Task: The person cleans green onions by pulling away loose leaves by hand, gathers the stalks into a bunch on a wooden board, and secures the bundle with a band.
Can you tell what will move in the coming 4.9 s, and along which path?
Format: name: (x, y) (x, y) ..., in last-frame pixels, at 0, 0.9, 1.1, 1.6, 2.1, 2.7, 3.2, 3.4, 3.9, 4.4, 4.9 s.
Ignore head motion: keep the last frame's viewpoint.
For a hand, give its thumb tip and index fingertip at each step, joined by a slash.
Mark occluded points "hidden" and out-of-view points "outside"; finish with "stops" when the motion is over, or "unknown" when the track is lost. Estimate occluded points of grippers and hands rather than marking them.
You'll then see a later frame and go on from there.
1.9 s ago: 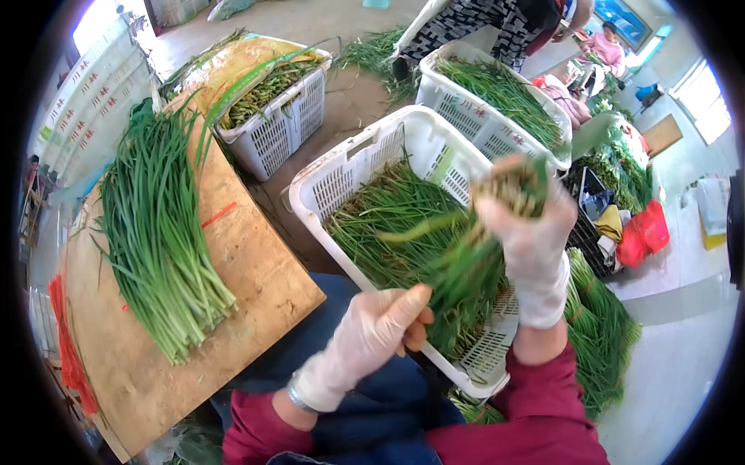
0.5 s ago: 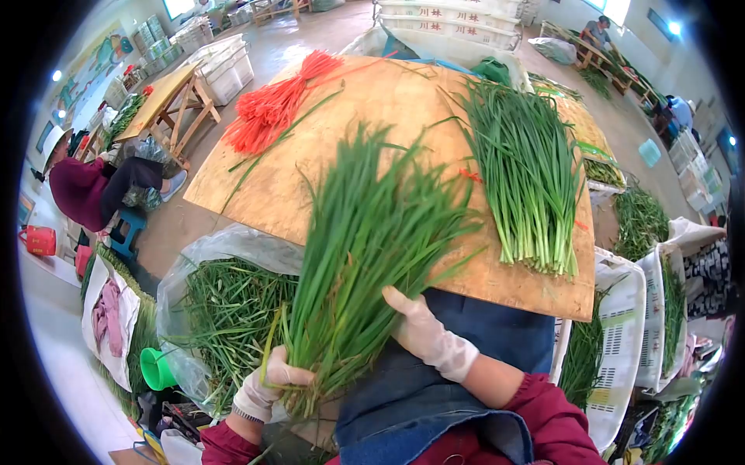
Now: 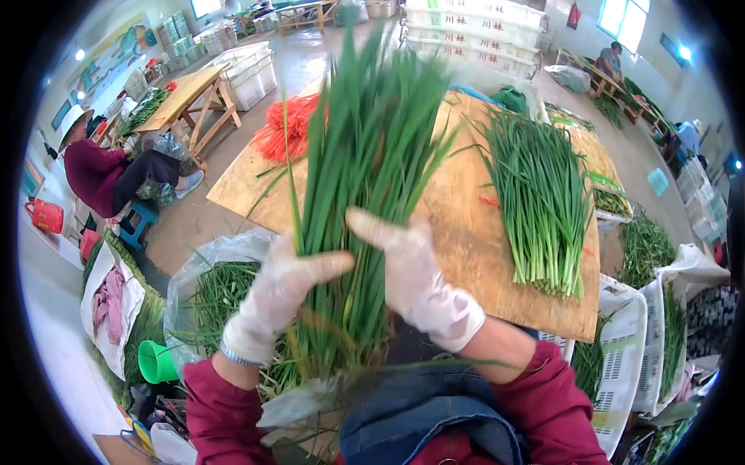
bunch of green onions: (359, 198) (395, 17) (388, 18) (431, 44) (362, 90) (388, 102) (381, 117) (393, 80) (384, 98) (391, 89) (383, 90)
left hand: (346, 263)/(348, 226) (404, 39)/(409, 23) (410, 38)/(415, 33) (214, 257)/(215, 247) (349, 269)/(348, 268) (280, 361)/(267, 352) (376, 257)/(350, 225) (403, 196)/(368, 164) (378, 195)/(363, 173) (371, 198)/(367, 187) (334, 211)/(316, 196)
right hand: (360, 215)/(347, 202) outside outside outside outside outside (361, 24)/(372, 20) outside outside outside outside

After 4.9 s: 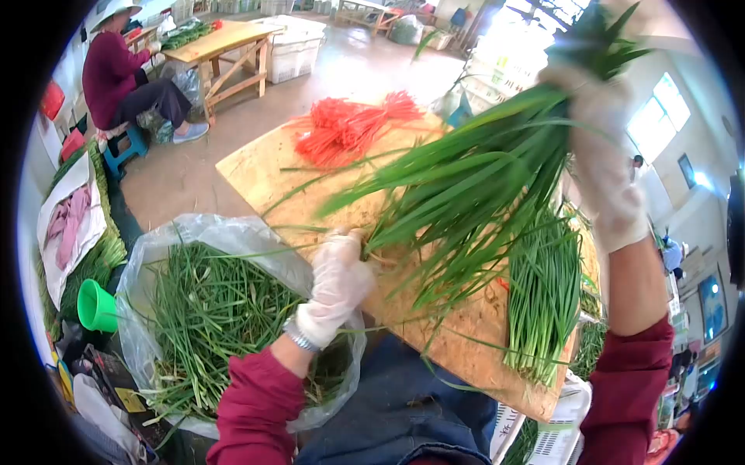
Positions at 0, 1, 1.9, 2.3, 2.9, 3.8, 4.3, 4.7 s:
bunch of green onions: (501, 169) (461, 241) (408, 282) (442, 287) (460, 282) (449, 296) (447, 302) (447, 305)
left hand: (377, 255)/(364, 232) (350, 72)/(409, 100) (325, 367)/(326, 363) (165, 354)/(171, 336) (372, 327)/(387, 309) (332, 328)/(337, 292) (271, 344)/(276, 337) (319, 357)/(320, 343)

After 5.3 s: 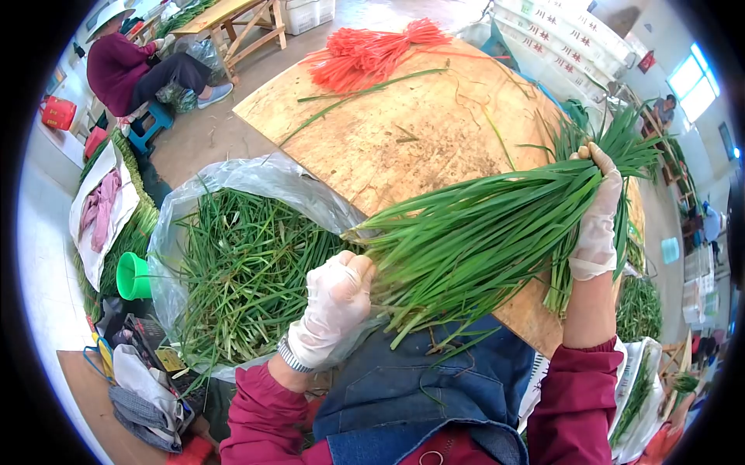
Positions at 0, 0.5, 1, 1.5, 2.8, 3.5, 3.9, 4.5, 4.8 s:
bunch of green onions: (487, 232) (485, 236) (487, 232) (480, 230) (474, 233) stops
left hand: (367, 270)/(368, 265) (300, 291)/(299, 275) (367, 260)/(361, 258) (340, 252)/(340, 250) (197, 307)/(198, 294) (374, 282)/(381, 271) (208, 319)/(207, 309) (303, 300)/(306, 298) (237, 303)/(242, 291)
right hand: (594, 147)/(586, 150) (595, 150)/(586, 154) (595, 148)/(588, 148) (583, 143)/(574, 149) (572, 155)/(566, 156) stops

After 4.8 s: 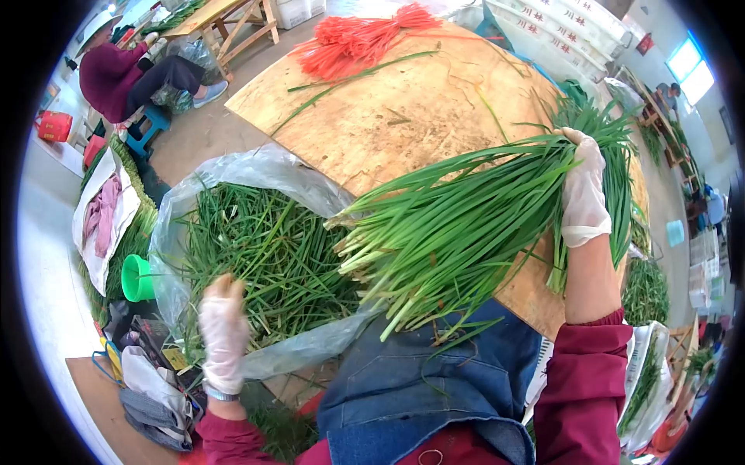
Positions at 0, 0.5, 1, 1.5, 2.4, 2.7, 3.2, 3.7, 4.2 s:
bunch of green onions: (468, 212) (477, 209) (488, 202) (485, 202) (486, 207) (481, 200) (480, 205) (474, 210) (468, 207)
left hand: (234, 294)/(237, 282) (386, 263)/(382, 257) (122, 233)/(139, 246) (397, 269)/(402, 255) (384, 260)/(380, 256) (361, 241)/(361, 234) (367, 244)/(370, 245) (377, 278)/(373, 260) (382, 261)/(381, 246)
right hand: (568, 129)/(564, 134) (578, 120)/(569, 122) (597, 107)/(585, 109) (581, 130)/(575, 132) (586, 140)/(576, 138) (578, 130)/(570, 127) (575, 135)/(568, 133) (576, 147)/(564, 140) (566, 149)/(556, 145)

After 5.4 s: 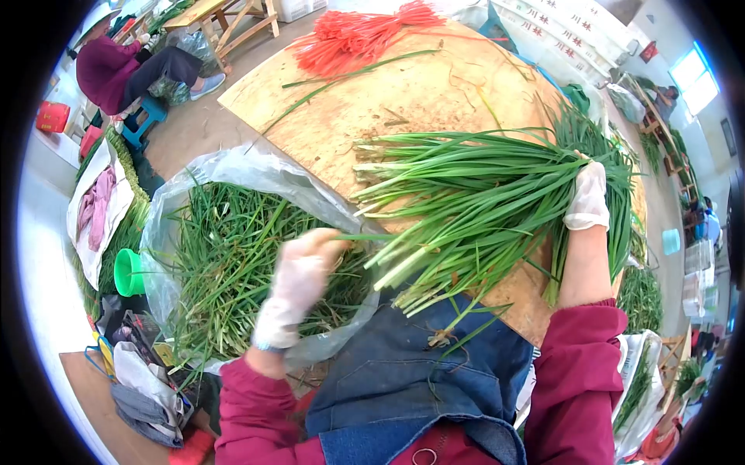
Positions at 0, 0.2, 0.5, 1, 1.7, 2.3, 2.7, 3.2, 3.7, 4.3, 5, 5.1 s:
bunch of green onions: (483, 200) (485, 200) (491, 195) (480, 193) (464, 186) (441, 187) (444, 192) (444, 187) (441, 189) (442, 187) (446, 191) (446, 192)
left hand: (337, 240)/(348, 242) (208, 259)/(197, 249) (388, 242)/(380, 228) (199, 278)/(200, 266) (378, 270)/(378, 267) (234, 276)/(234, 277) (381, 338)/(410, 317) (263, 339)/(264, 325) (383, 311)/(381, 313) (372, 292)/(379, 279) (365, 287)/(367, 281) (340, 297)/(344, 298)
right hand: (579, 154)/(571, 154) (585, 156)/(576, 152) (589, 151)/(581, 149) (584, 145)/(573, 139) (561, 157)/(564, 157) (538, 165)/(542, 163) (544, 168)/(547, 164) (541, 167)/(545, 162) (538, 165)/(543, 159) (546, 161)/(547, 160) (555, 152)/(555, 157) (557, 145)/(552, 149)

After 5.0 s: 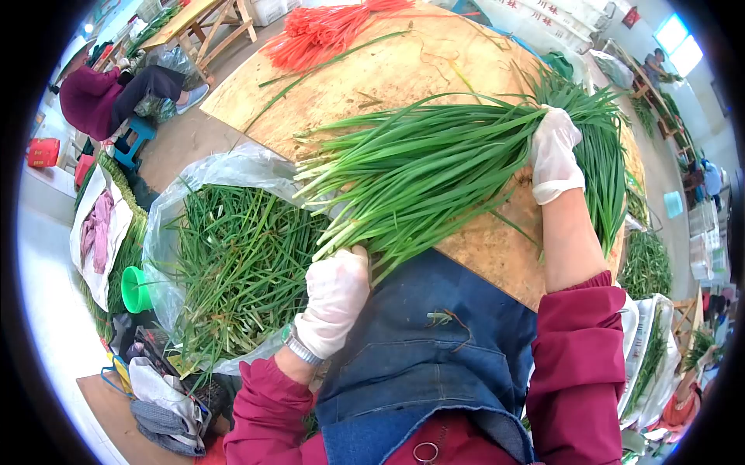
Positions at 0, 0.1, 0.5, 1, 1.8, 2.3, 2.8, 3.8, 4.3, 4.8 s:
left hand: (353, 266)/(355, 260) (330, 278)/(333, 279) (328, 310)/(328, 289) (353, 262)/(354, 260) (368, 261)/(367, 255) (348, 251)/(349, 234) (340, 230)/(342, 228) (371, 285)/(363, 280) (276, 310)/(274, 313) (206, 315)/(208, 320)
right hand: (535, 114)/(536, 119) (538, 108)/(534, 113) (535, 105)/(536, 111) (543, 100)/(537, 105) (538, 104)/(534, 110) (551, 91)/(546, 92) (543, 91)/(544, 94) (540, 103)/(537, 106) (525, 109)/(525, 109) (533, 68)/(534, 89)

